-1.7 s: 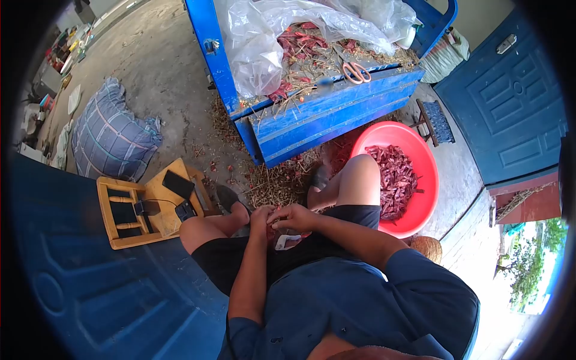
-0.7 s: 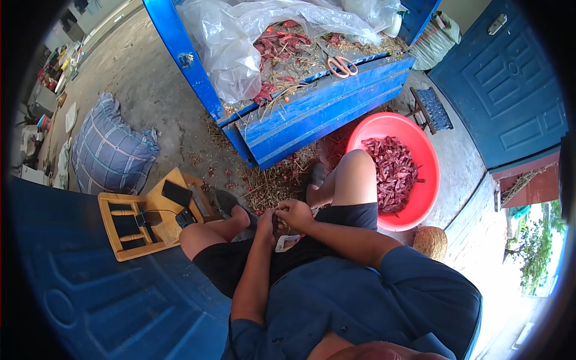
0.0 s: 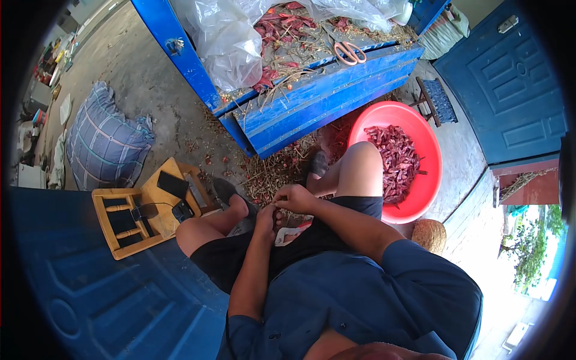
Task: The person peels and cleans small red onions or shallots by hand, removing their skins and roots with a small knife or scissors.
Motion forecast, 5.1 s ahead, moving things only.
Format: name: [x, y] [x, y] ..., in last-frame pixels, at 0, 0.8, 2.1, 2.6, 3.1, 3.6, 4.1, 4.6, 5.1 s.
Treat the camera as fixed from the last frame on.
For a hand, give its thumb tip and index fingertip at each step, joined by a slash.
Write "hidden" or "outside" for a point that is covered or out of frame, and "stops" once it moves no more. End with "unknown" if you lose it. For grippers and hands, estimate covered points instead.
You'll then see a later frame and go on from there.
dried red chili pepper: [277, 211] [279, 198] [274, 189] [265, 192] [272, 195] [269, 191] [270, 187] [270, 193] [385, 134]
left hand: [274, 205]/[277, 206] [275, 198]/[278, 201] [269, 196]/[273, 196] [263, 197]/[267, 199] [269, 199]/[273, 201] [265, 192]/[270, 193] [264, 192]/[270, 192] [263, 196]/[268, 199] [273, 202]/[278, 206]
right hand: [277, 205]/[277, 201] [280, 187]/[283, 189] [280, 179]/[280, 180] [282, 190]/[280, 187] [281, 191]/[280, 185] [276, 187]/[280, 194] [289, 165]/[286, 175] [273, 198]/[266, 182] [394, 137]/[397, 133]

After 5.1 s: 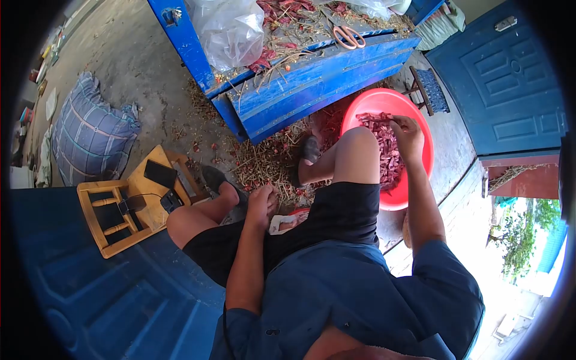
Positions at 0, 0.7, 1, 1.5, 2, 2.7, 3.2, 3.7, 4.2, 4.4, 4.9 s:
small dried red chili: hidden [271, 49] [295, 41] [324, 63] [337, 79] [384, 116] hidden hidden hidden hidden hidden
slender dried red chili: hidden hidden hidden [290, 45] [290, 45] [290, 45] [290, 45] [304, 35] [365, 100] hidden hidden
cluster of dried red chilies: [262, 59] [262, 59] [262, 59] [262, 59] [262, 59] [262, 59] [262, 59] [262, 59] [262, 59] [262, 59] [283, 33]
left hand: [269, 188]/[274, 192] [258, 193]/[264, 196] [269, 188]/[273, 192] [269, 194]/[273, 198] [274, 192]/[278, 197] [272, 190]/[276, 194] [273, 189]/[277, 192] [270, 187]/[274, 191] [277, 187]/[281, 190] [275, 191]/[279, 195] [264, 192]/[269, 195]
right hand: [394, 123]/[397, 119] [272, 53]/[268, 45] [300, 34]/[292, 36] [331, 57]/[321, 57] [340, 72]/[335, 72] [387, 111]/[382, 117] [304, 46]/[304, 44] [310, 36]/[305, 37] [355, 96]/[357, 93] [274, 68]/[278, 54] [288, 35]/[287, 31]

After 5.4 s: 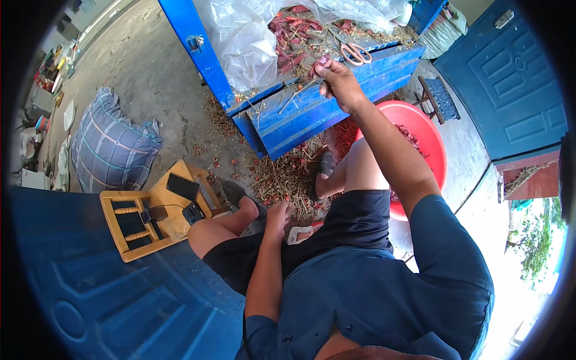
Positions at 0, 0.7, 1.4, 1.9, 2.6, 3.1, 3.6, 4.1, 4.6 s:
cluster of dried red chilies: [320, 66] [285, 221] [291, 213] [290, 211] [288, 210] [289, 204] [290, 202] [291, 199] [297, 190]
right hand: [319, 68]/[317, 71] [297, 232]/[294, 229] [298, 217]/[302, 213] [295, 215]/[296, 209] [290, 207]/[289, 203] [293, 198]/[292, 198] [293, 194]/[291, 197] [294, 193]/[301, 197] [294, 182]/[299, 188]

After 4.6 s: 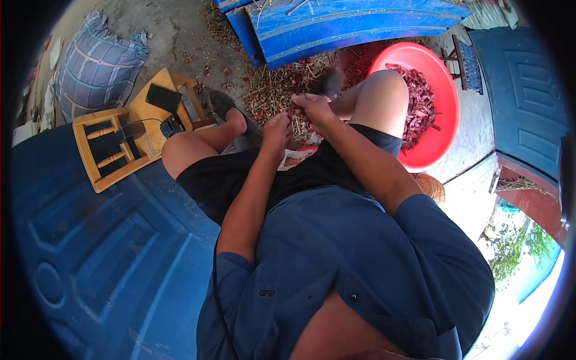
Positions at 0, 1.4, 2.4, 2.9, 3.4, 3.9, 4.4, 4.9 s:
long dark red dried chili: hidden hidden [307, 116] [267, 142] [275, 133] [277, 129] [289, 125] [293, 107]
left hand: [288, 118]/[293, 119] [294, 123]/[301, 125] [282, 122]/[286, 124] [263, 123]/[269, 123] [269, 118]/[280, 118] [274, 120]/[281, 126] [284, 122]/[288, 124] [285, 109]/[286, 113]
right hand: [293, 98]/[297, 106] [428, 65]/[434, 57] [308, 100]/[306, 96] [272, 153]/[268, 147] [278, 133]/[279, 125] [280, 119]/[276, 122] [289, 109]/[287, 114] [291, 93]/[290, 98]

